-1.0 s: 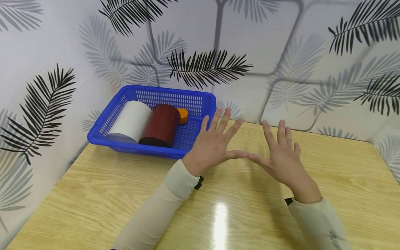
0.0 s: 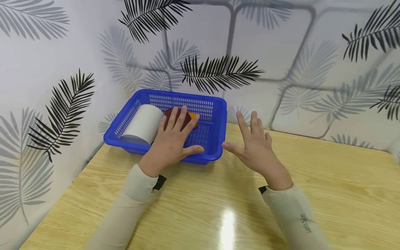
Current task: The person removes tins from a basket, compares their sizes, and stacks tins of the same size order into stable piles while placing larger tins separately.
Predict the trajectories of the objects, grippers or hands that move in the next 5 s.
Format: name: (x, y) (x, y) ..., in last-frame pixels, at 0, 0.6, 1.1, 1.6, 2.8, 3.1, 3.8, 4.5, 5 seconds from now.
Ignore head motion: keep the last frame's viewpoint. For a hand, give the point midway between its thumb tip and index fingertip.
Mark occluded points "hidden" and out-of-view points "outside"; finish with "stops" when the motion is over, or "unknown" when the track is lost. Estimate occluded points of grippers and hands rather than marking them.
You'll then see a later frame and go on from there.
large dark red tin: (175, 121) (175, 121) (175, 121) (175, 121) (167, 124) (172, 118) (184, 96) (230, 113) (263, 119)
left hand: (201, 131) (160, 126) (145, 125) (139, 126) (140, 125) (140, 125) (139, 125) (133, 126) (133, 126)
right hand: (230, 127) (208, 104) (183, 80) (184, 108) (177, 111) (180, 103) (197, 83) (236, 103) (266, 111)

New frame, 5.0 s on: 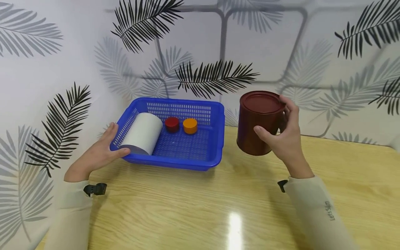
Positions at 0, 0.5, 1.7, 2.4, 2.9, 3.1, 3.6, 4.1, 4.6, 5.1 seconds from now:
large dark red tin: (259, 123) (288, 126) (322, 136) (327, 138) stops
right hand: (262, 113) (291, 119) (325, 129) (331, 132) (332, 131) (337, 128) (326, 116) (284, 116) (260, 116) (247, 113)

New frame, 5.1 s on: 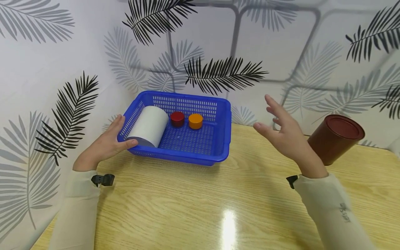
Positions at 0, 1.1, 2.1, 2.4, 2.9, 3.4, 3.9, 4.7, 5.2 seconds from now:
large white tin: (148, 126) (148, 126) (148, 126) (148, 126) (148, 126) (148, 126) (148, 126) (149, 127) (162, 117)
right hand: (256, 111) (229, 101) (197, 93) (189, 92) (179, 90) (172, 102) (162, 117) (161, 114) (168, 97)

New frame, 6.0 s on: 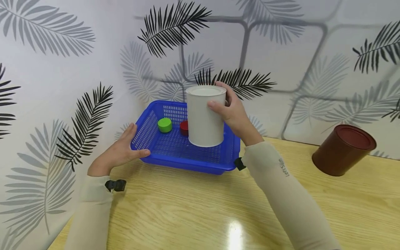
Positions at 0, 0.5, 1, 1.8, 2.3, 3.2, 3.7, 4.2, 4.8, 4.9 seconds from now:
large white tin: (206, 116) (234, 125) (266, 133) (321, 164) (350, 179) (365, 186) (359, 187) stops
right hand: (212, 94) (240, 102) (275, 112) (322, 144) (346, 163) (365, 177) (378, 172) (359, 148) (296, 129) (287, 126)

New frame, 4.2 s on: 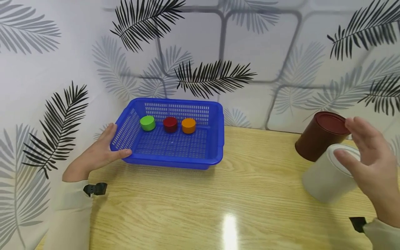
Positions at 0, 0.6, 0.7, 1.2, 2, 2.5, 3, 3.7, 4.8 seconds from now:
small orange tin: (189, 126) (189, 126) (189, 126) (189, 126) (189, 126) (189, 126) (185, 129) (181, 130) (180, 102)
right hand: (334, 134) (275, 120) (266, 117) (219, 99) (178, 90) (182, 103) (187, 122) (183, 129) (179, 101)

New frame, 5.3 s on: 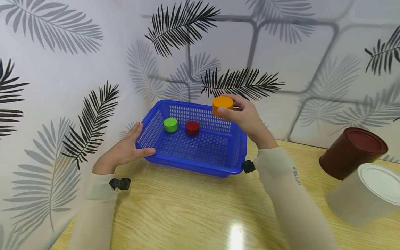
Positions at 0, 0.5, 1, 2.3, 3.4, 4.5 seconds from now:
small orange tin: (223, 106) (257, 121) (275, 135) (274, 144) stops
right hand: (218, 105) (251, 119) (268, 132) (268, 141) (269, 140) (271, 139)

